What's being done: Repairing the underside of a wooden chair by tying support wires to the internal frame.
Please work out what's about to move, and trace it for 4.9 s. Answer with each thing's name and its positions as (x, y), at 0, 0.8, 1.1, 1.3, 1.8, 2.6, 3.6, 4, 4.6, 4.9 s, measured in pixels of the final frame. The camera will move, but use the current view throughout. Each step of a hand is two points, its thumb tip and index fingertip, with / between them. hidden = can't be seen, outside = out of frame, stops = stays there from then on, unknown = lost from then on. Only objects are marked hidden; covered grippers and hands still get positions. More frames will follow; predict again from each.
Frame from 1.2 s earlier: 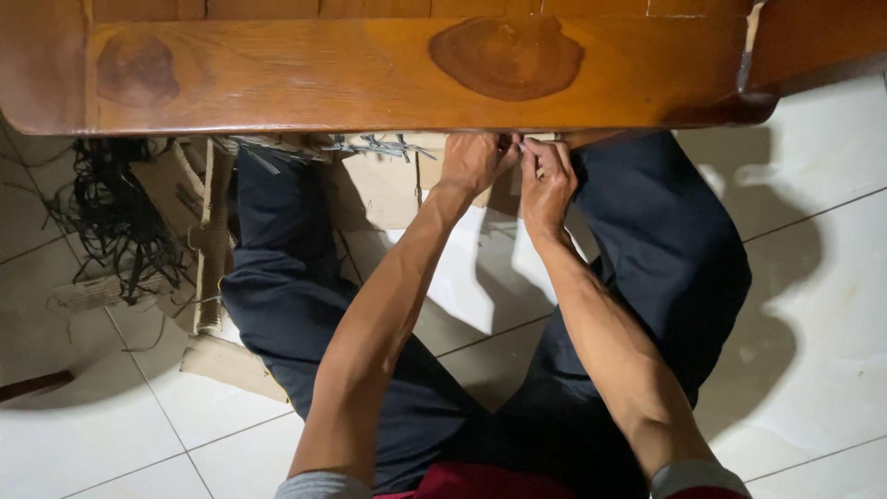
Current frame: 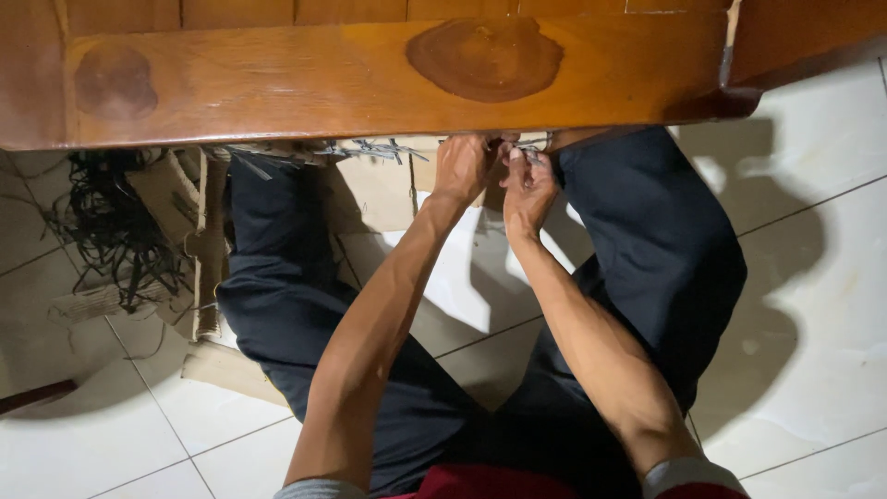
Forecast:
left hand: (498, 157)/(488, 159) (507, 142)/(490, 148) (503, 153)/(487, 150) (499, 142)/(485, 138) (492, 160)/(492, 150) (502, 140)/(492, 143) (488, 154)/(482, 142) (505, 143)/(486, 139) (520, 138)/(498, 133) (503, 149)/(484, 143)
right hand: (517, 151)/(517, 154) (516, 154)/(513, 153) (510, 161)/(501, 161) (513, 163)/(507, 163) (515, 140)/(510, 138) (511, 142)/(509, 139) (519, 137)/(512, 134) (515, 147)/(516, 144) (522, 147)/(524, 146) (521, 153)/(529, 156)

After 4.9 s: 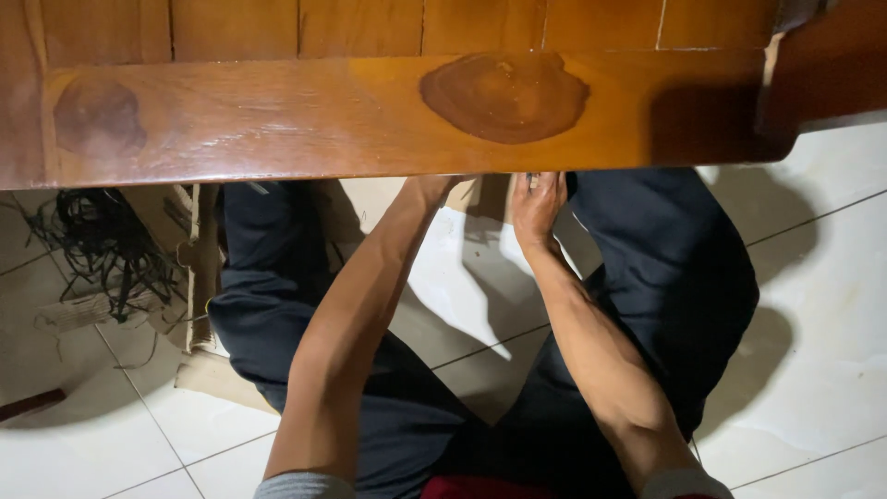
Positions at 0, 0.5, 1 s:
left hand: (505, 159)/(485, 152) (512, 146)/(498, 143) (465, 178)/(466, 151)
right hand: (522, 163)/(531, 165) (513, 167)/(523, 165) (529, 186)/(535, 166)

